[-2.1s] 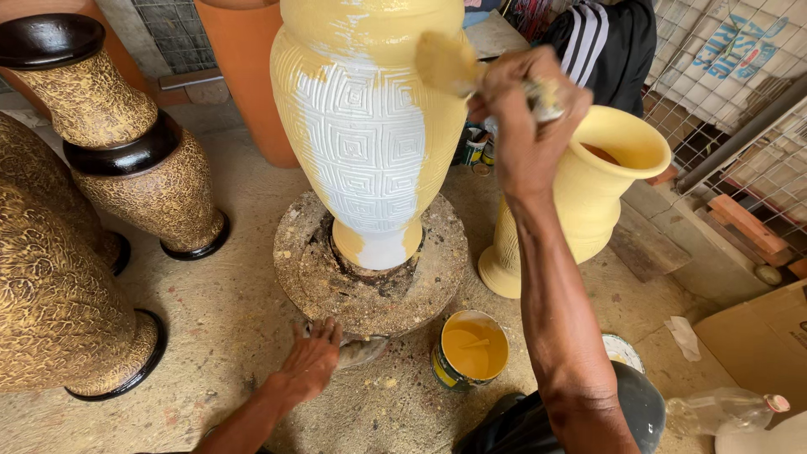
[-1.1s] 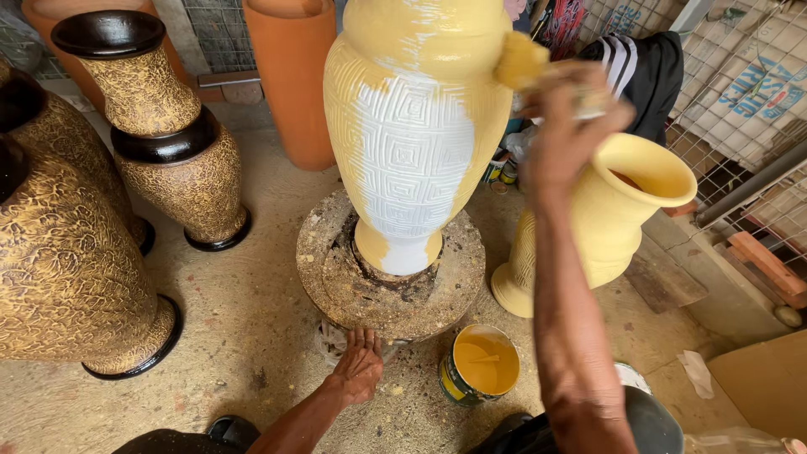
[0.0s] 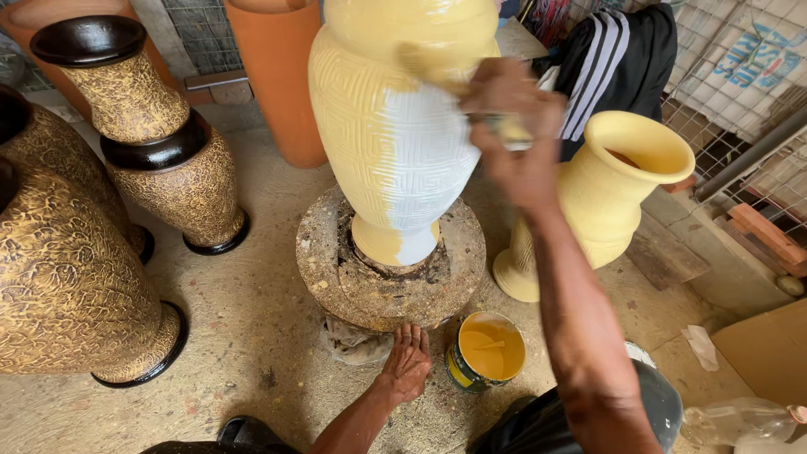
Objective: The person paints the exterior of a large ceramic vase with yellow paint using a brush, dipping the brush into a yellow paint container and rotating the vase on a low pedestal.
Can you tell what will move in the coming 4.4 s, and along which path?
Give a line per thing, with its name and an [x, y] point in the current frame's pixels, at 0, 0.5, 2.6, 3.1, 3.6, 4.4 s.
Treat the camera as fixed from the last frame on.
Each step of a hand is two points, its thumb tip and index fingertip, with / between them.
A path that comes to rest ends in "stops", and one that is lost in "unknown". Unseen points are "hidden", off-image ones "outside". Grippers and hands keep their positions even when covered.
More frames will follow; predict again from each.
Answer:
paintbrush with yellow bristles: [464, 91] [375, 43] hidden hidden outside [377, 29]
right hand: [474, 130]/[474, 114] [395, 71]/[400, 57] unknown

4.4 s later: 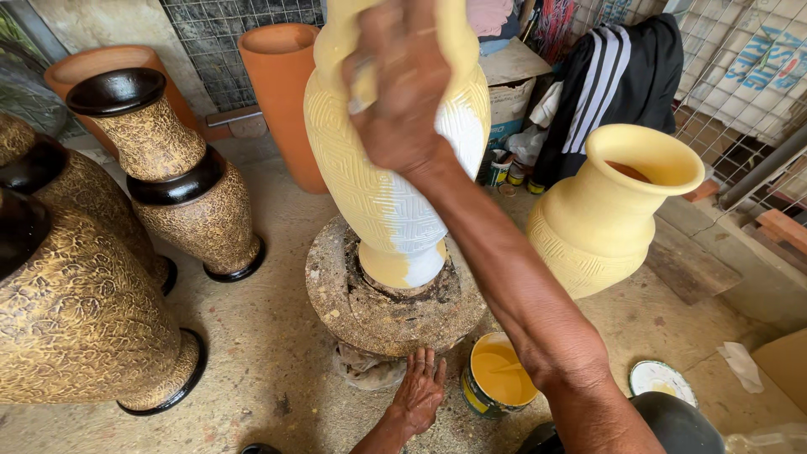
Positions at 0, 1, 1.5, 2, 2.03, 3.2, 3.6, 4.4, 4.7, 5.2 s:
paintbrush with yellow bristles: [358, 73] [469, 32] [352, 113] [461, 111] [435, 115] [506, 358] [489, 366] [486, 365] [494, 366] [500, 360]
left hand: [428, 397]/[441, 359] [425, 398]/[438, 358] [422, 399]/[438, 359] [419, 400]/[436, 360] [419, 400]/[436, 360] [422, 397]/[437, 362] [424, 400]/[438, 363] [425, 398]/[438, 363] [431, 391]/[436, 353] [400, 383]/[401, 345]
right hand: [371, 68]/[375, 34] [488, 36]/[480, 32] [362, 121]/[371, 125] [453, 134]/[452, 134] [414, 153]/[415, 150] [512, 343]/[511, 354] [483, 361]/[486, 360] [482, 364]/[484, 361] [496, 353]/[497, 352] [525, 339]/[519, 352]

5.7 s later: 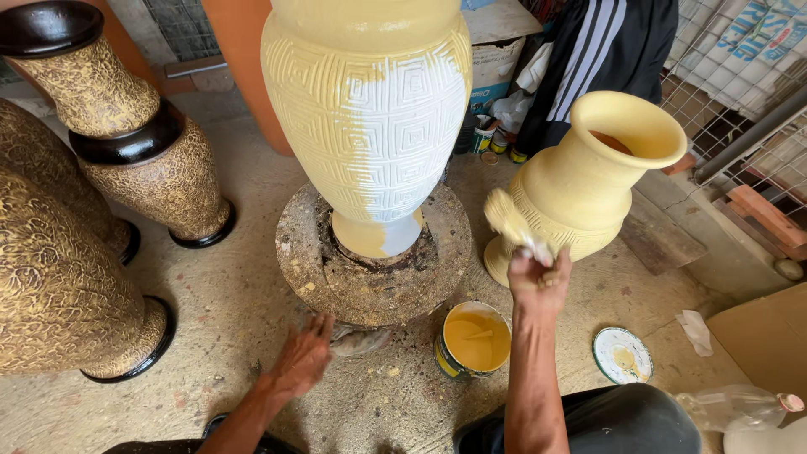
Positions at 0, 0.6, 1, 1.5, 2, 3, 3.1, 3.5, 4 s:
paintbrush with yellow bristles: [518, 230] [492, 194] [535, 105] [501, 142] [481, 136] [542, 37] [540, 38] [524, 34] [524, 55]
left hand: [331, 350]/[330, 311] [322, 349]/[343, 313] [317, 344]/[336, 311] [307, 342]/[322, 305] [320, 327]/[327, 296] [273, 331]/[258, 291] [275, 329]/[261, 291] [279, 327]/[266, 289] [275, 332]/[271, 290]
right hand: [570, 253]/[553, 273] [533, 196]/[520, 196] [567, 125]/[563, 124] [516, 143]/[511, 142] [504, 137]/[495, 140] [574, 14]/[568, 35] [572, 15]/[564, 37] outside/[564, 13] [556, 26]/[557, 50]

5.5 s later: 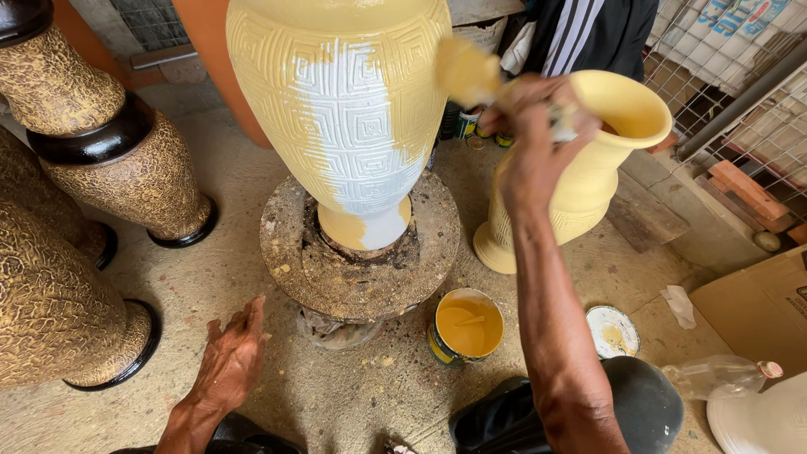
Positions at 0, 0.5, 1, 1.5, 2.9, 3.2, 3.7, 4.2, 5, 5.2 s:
paintbrush with yellow bristles: [497, 92] [436, 164] [474, 136] [480, 133] [437, 77] [420, 197] [430, 184] [409, 210] [484, 141] [454, 190]
left hand: [261, 336]/[256, 296] [258, 337]/[256, 294] [259, 332]/[250, 293] [174, 351]/[166, 314] [169, 368]/[156, 332] [176, 360]/[161, 326] [170, 367]/[158, 328] [168, 373]/[157, 328] [156, 372]/[151, 338] [161, 371]/[157, 335]
right hand: [524, 100]/[513, 100] [451, 184]/[449, 181] [487, 164]/[484, 158] [496, 154]/[489, 153] [443, 97]/[436, 101] [423, 216]/[425, 221] [453, 198]/[447, 196] [429, 226]/[425, 215] [509, 165]/[507, 157] [476, 199]/[474, 194]

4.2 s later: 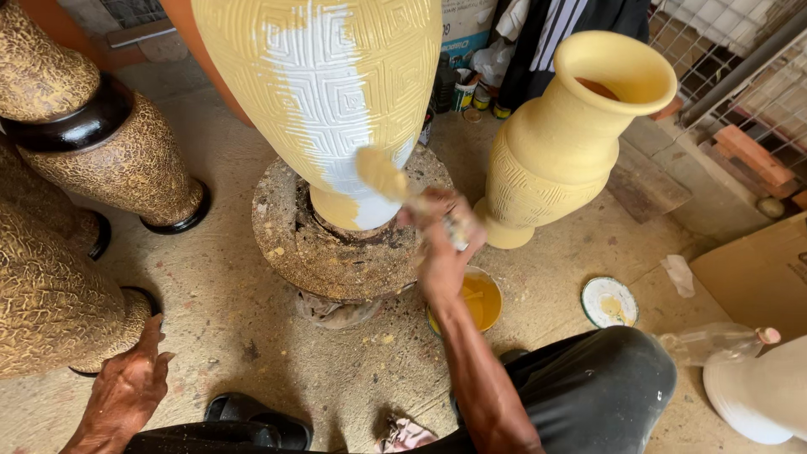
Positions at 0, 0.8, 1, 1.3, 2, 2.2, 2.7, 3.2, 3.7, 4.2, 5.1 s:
paintbrush with yellow bristles: [407, 195] [485, 125] [453, 175] [438, 194] [414, 208] [423, 209] [437, 196] [425, 207] [434, 179] [462, 169] [437, 183]
right hand: [428, 213]/[424, 201] [510, 150]/[509, 142] [475, 185]/[474, 180] [450, 211]/[449, 209] [440, 218]/[437, 214] [446, 218]/[443, 216] [463, 207]/[468, 207] [443, 217]/[442, 214] [462, 208]/[463, 202] [477, 196]/[475, 190] [448, 193]/[444, 194]

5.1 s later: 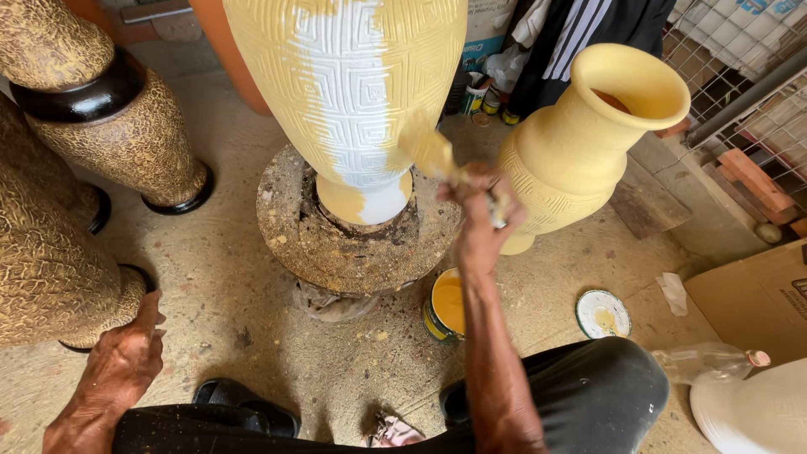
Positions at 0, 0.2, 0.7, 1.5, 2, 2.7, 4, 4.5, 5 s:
paintbrush with yellow bristles: [451, 174] [440, 208] [440, 186] [506, 274] [463, 297] [467, 292] [411, 215] [431, 200] [445, 190]
left hand: [159, 334]/[156, 294] [164, 336]/[159, 296] [158, 342]/[159, 297] [165, 347]/[171, 295] [167, 353]/[176, 305] [176, 350]/[183, 305] [161, 345]/[170, 300] [166, 348]/[174, 301] [158, 349]/[165, 303]
right hand: [462, 185]/[458, 186] [456, 208]/[452, 208] [455, 205]/[456, 199] [521, 261]/[521, 267] [462, 289]/[460, 293] [466, 288]/[465, 289] [440, 224]/[441, 227] [460, 213]/[459, 216] [477, 195]/[471, 196]

